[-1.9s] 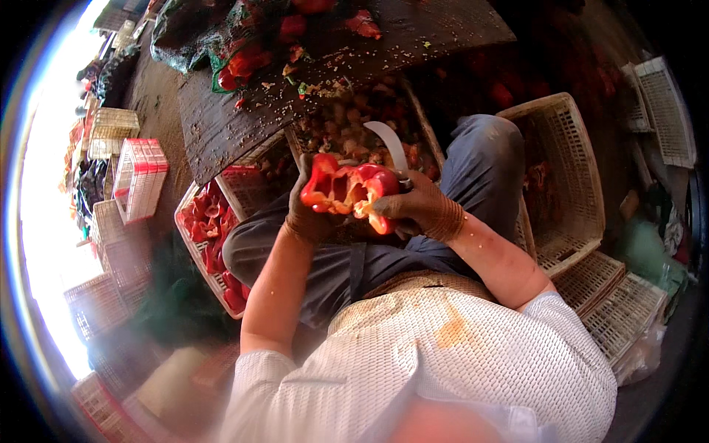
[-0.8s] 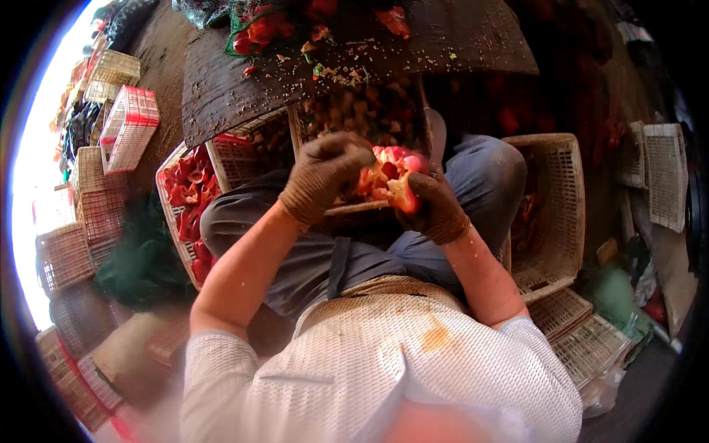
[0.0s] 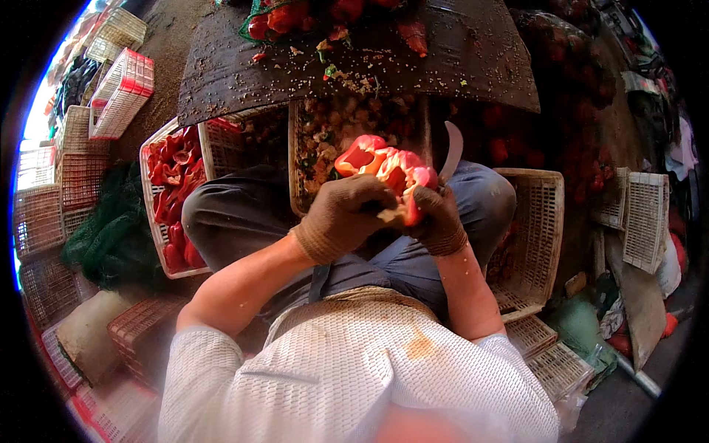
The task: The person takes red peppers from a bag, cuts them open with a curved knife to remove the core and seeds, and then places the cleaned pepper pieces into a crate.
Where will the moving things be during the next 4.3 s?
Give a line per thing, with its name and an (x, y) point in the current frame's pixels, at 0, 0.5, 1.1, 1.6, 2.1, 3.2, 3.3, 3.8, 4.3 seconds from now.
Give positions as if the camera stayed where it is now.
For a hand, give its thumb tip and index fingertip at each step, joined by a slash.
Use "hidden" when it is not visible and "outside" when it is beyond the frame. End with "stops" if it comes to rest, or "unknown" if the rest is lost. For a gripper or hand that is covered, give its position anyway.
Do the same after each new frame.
curved knife: (453, 157) (458, 164) (458, 174) (426, 160) (255, 174) (227, 140) (270, 136) (365, 131) (388, 150)
red bell pepper: (390, 173) (386, 177) (405, 202) (377, 179) (189, 231) (169, 247) (169, 247) hidden hidden
left hand: (390, 220)/(388, 203) (344, 154)/(363, 157) (316, 113)/(329, 102) (329, 214)/(350, 179) (145, 249)/(167, 209) (172, 231)/(165, 232) (167, 229)/(162, 231) (227, 89)/(235, 92) outside
right hand: (419, 184)/(401, 168) (426, 202)/(405, 171) (415, 220)/(396, 177) (372, 213)/(385, 178) (240, 224)/(245, 175) (211, 181)/(219, 168) (246, 175)/(253, 166) (343, 158)/(343, 156) (362, 160)/(357, 159)

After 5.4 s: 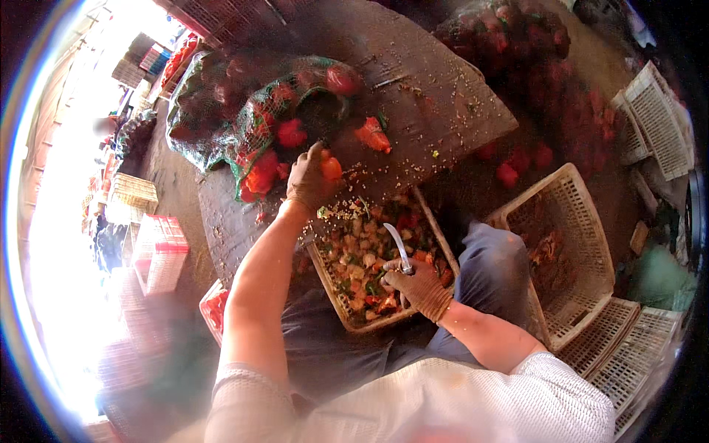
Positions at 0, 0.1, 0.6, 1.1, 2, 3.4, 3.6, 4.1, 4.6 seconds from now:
curved knife: (400, 246) (405, 242) (398, 281) (353, 293) (403, 285) (413, 308) (419, 293) (437, 267) (439, 287)
orange-red bell pepper: (328, 167) (322, 183) (369, 277) (331, 288) (364, 306) (385, 344) (383, 330) (386, 310) (416, 334)
pale pepper core with stem: hidden hidden hidden hidden hidden (381, 350) (385, 331) (392, 330) (400, 328)
left hand: (336, 179)/(320, 143) (328, 177)/(307, 159) (393, 297)/(331, 241) (320, 279)/(298, 257) (343, 289)/(362, 274) (348, 316)/(387, 296) (346, 290)/(378, 283) (409, 339)/(402, 307) (410, 351)/(419, 319)
right hand: (387, 277)/(386, 272) (387, 274)/(387, 267) (386, 313)/(382, 303) (352, 324)/(356, 314) (384, 319)/(384, 299) (400, 362)/(396, 339) (406, 343)/(397, 324) (424, 312)/(406, 297) (422, 328)/(408, 323)

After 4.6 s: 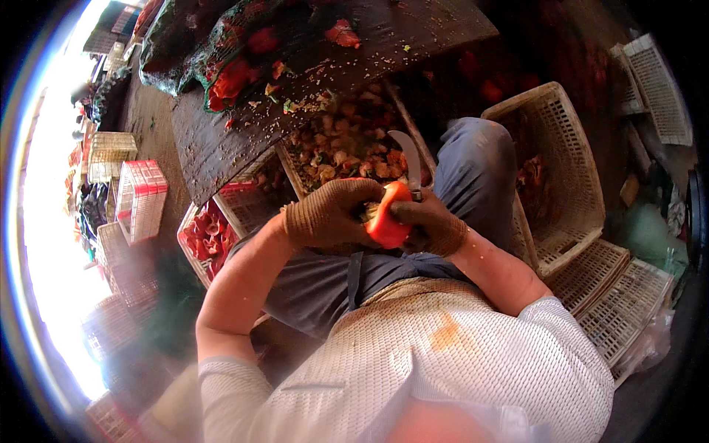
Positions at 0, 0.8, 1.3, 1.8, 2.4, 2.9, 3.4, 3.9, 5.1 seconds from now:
curved knife: (412, 161) (407, 142) (433, 124) (421, 134) (417, 127) (432, 122) (427, 127) (432, 110) (424, 149)
orange-red bell pepper: (388, 214) (379, 207) (385, 176) (387, 194) (383, 186) (387, 175) (391, 186) (392, 178) (388, 206)
pale pepper core with stem: (370, 210) (349, 183) (327, 164) hidden hidden hidden hidden hidden hidden
left hand: (382, 239)/(392, 203) (355, 220)/(372, 186) (322, 174)/(329, 139) (358, 223)/(369, 206) (356, 211)/(363, 189) (326, 172)/(323, 149) (364, 223)/(374, 203) (360, 214)/(363, 193) (295, 136)/(310, 128)
right hand: (394, 205)/(380, 206) (386, 198)/(369, 188) (408, 180)/(385, 152) (404, 196)/(378, 165) (393, 191)/(374, 156) (406, 183)/(388, 150) (408, 190)/(384, 156) (416, 171)/(389, 141) (391, 221)/(379, 166)

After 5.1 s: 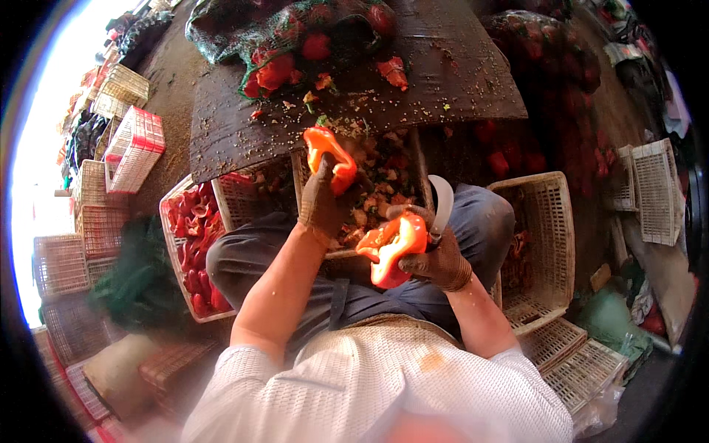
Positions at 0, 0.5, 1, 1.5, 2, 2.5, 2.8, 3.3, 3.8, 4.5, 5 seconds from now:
curved knife: (444, 206) (448, 201) (304, 214) (312, 185) (210, 154) (315, 179) (245, 156) (395, 186) (392, 158) (394, 149) (361, 143)
orange-red bell pepper: (393, 246) (370, 264) (226, 274) hidden hidden hidden hidden hidden hidden hidden hidden
green mesh bag of peppers: (266, 28) (266, 28) (266, 28) (266, 28) (266, 28) (266, 28) (266, 28) (266, 28) (266, 28) outside outside
split red-orange bell pepper: hidden hidden hidden hidden hidden hidden hidden (260, 70) (260, 70) (270, 85) (307, 97)
small red bell pepper: hidden hidden hidden hidden hidden hidden hidden hidden hidden (262, 62) (265, 100)
left hand: (324, 154)/(338, 150) (338, 280)/(364, 246) (218, 277)/(220, 258) (198, 251)/(182, 250) (204, 250)/(187, 250) (198, 250)/(186, 240) (203, 249)/(193, 239) (190, 238)/(186, 237) (305, 52)/(315, 54) (271, 29)/(265, 36) (270, 54)/(264, 47)
right hand: (400, 262)/(398, 208) (391, 276)/(391, 214) (288, 264)/(287, 221) (303, 219)/(305, 210) (210, 192)/(218, 186) (305, 203)/(311, 205) (238, 186)/(246, 185) (363, 208)/(365, 210) (360, 183)/(360, 185) (367, 170)/(365, 173) (338, 167)/(337, 168)

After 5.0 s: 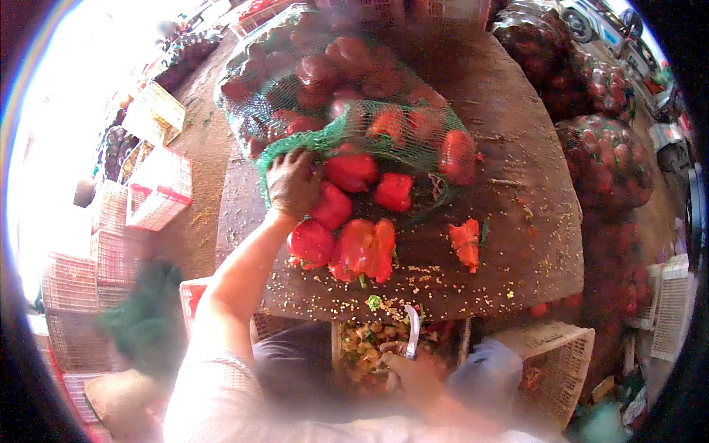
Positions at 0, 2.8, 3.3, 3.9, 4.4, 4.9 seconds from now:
curved knife: (413, 332) hidden hidden (429, 354) (417, 376) (438, 405)
large red bell pepper with green stem: hidden hidden hidden hidden (352, 367) (375, 442)
green mesh bag of peppers: (332, 94) (355, 86) (365, 91) (359, 89) (326, 124) (326, 124)
left hand: (319, 171)/(313, 157) (340, 73)/(335, 59) (361, 103)/(361, 80) (366, 124)/(369, 89) (336, 381)/(347, 323) outside/(360, 401)

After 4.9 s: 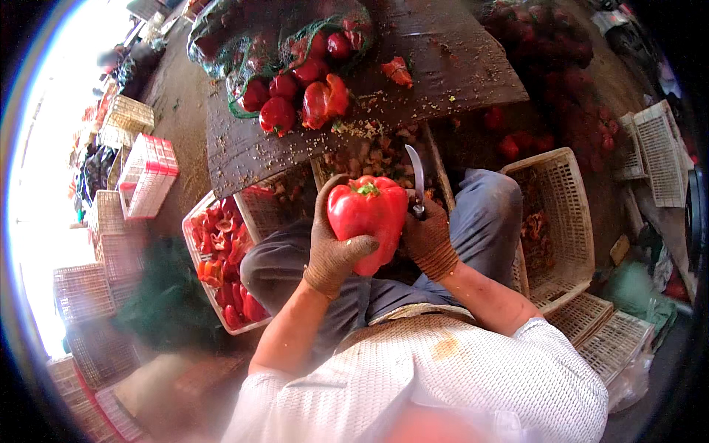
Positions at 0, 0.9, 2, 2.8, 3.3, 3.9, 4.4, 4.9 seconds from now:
curved knife: (419, 178) (365, 231) (434, 217) (419, 200) (443, 195) (409, 204) (404, 155) (415, 155)
large red bell pepper with green stem: (367, 219) (267, 177) (390, 246) (392, 214) (413, 236) (395, 222) (383, 180) (392, 167)
left hand: (378, 244)/(339, 177) (255, 196)/(241, 157) (386, 259)/(384, 225) (399, 234)/(384, 206) (391, 250)/(393, 233) (410, 231)/(392, 198) (394, 194)/(361, 164) (360, 159)/(362, 151)
right hand: (392, 207)/(391, 198) (368, 266)/(356, 262) (410, 280)/(401, 210) (398, 242)/(410, 189) (417, 242)/(422, 215) (398, 226)/(412, 198) (380, 189)/(400, 160) (399, 180)/(414, 152)

